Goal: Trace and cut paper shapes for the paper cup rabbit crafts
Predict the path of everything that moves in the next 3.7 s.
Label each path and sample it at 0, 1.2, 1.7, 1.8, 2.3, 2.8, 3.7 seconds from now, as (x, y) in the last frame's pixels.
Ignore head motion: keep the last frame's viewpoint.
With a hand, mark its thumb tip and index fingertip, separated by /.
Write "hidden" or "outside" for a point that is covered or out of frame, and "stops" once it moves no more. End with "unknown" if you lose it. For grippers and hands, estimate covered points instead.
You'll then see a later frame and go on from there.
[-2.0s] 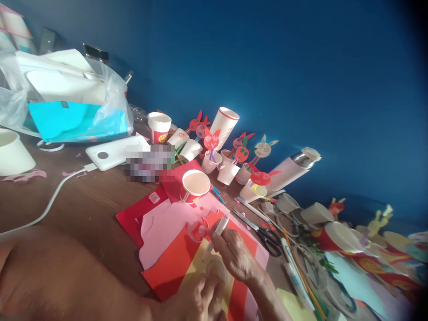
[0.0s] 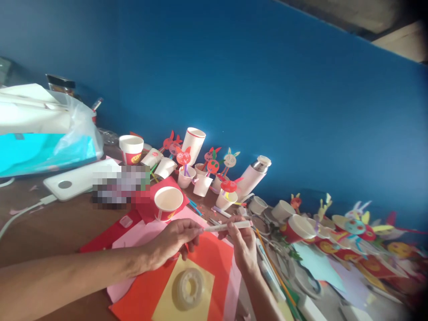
white marker with pink end: (227, 226) (225, 227) (212, 216) stops
white marker with purple end: (221, 212) (221, 212) (221, 212) (221, 212) (221, 212) (221, 212) (201, 241)
left hand: (203, 229)/(199, 238) (201, 226)/(200, 234) (201, 232)/(202, 223) (201, 235)/(202, 232) (197, 241)/(199, 245) (195, 242)/(198, 244) (199, 240)/(198, 247)
right hand: (230, 221)/(227, 227) (221, 224)/(217, 228) (216, 220)/(216, 208) (219, 222)/(218, 210) (234, 224)/(229, 217) (234, 224)/(231, 221) (209, 243)/(209, 237)

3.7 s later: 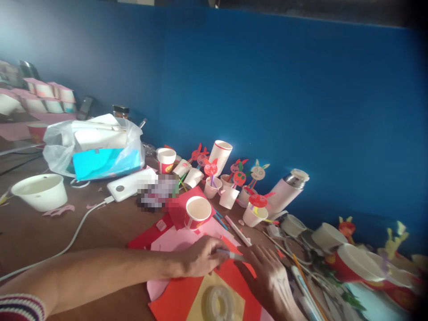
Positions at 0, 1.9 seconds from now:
white marker with purple end: (231, 255) outside
left hand: (229, 254)/(228, 261) outside
right hand: (239, 260)/(238, 253) (258, 250)/(253, 232)

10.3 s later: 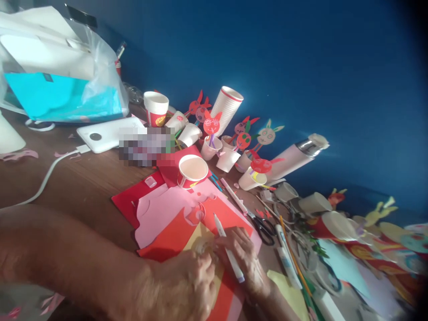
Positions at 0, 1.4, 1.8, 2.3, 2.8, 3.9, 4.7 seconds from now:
white marker with purple end: (229, 249) (229, 246) (229, 246) (236, 253) outside (190, 304) (198, 301)
right hand: (220, 249)/(214, 244) (222, 247)/(218, 242) (222, 247)/(220, 245) (235, 255)/(225, 243) (210, 320)/outside (192, 286)/(189, 290) (200, 305)/outside

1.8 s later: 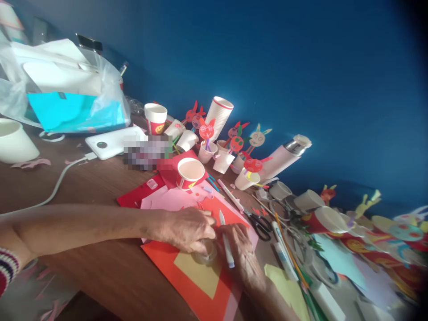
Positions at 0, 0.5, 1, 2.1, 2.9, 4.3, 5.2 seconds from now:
white marker with purple end: (226, 240) (232, 244) (208, 304) (191, 288) (198, 287) (248, 263) (261, 230)
left hand: (205, 252)/(202, 243) (206, 262)/(208, 246) (205, 257)/(206, 245) (207, 249)/(208, 244) (206, 248)/(207, 243) (213, 248)/(208, 244) (209, 252)/(216, 241)
right hand: (220, 242)/(218, 239) (232, 246)/(222, 236) (208, 298)/(209, 312) (192, 271)/(190, 278) (199, 288)/(199, 306) (240, 262)/(240, 267) (259, 226)/(255, 226)

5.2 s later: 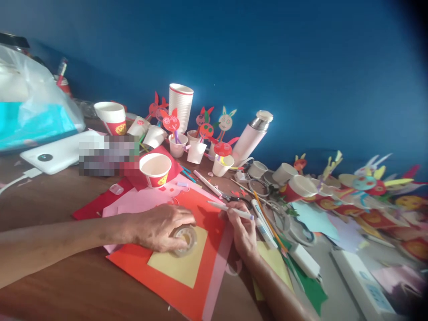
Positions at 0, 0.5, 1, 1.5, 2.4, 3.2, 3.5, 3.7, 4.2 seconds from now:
white marker with purple end: (234, 211) (234, 211) (236, 210) (235, 212) (235, 214) (221, 229) stops
clear tape roll: (183, 239) (185, 214) (184, 212) (178, 236) (185, 240) stops
left hand: (182, 246)/(191, 233) (182, 223)/(194, 211) (182, 220)/(196, 199) (173, 255)/(185, 239) (180, 255)/(188, 243) (183, 257)/(194, 239) (183, 249)/(189, 249) (177, 234)/(191, 241) (179, 250)/(190, 238)
right hand: (231, 208)/(228, 209) (230, 209)/(226, 208) (232, 207)/(231, 208) (229, 208)/(230, 211) (227, 210)/(227, 213) (214, 230)/(206, 226) stops

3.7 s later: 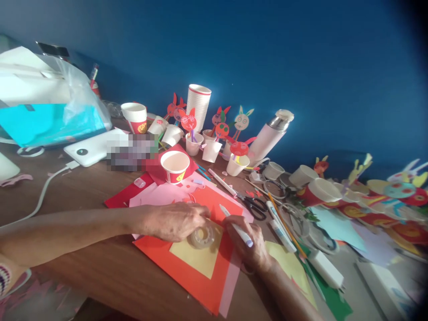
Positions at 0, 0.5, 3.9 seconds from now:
white marker with purple end: (237, 226) (236, 229) (219, 246)
left hand: (196, 228)/(208, 235) (197, 243)/(208, 232) unknown
right hand: (230, 227)/(225, 224) (230, 229)/(224, 225) (218, 271)/(209, 250)

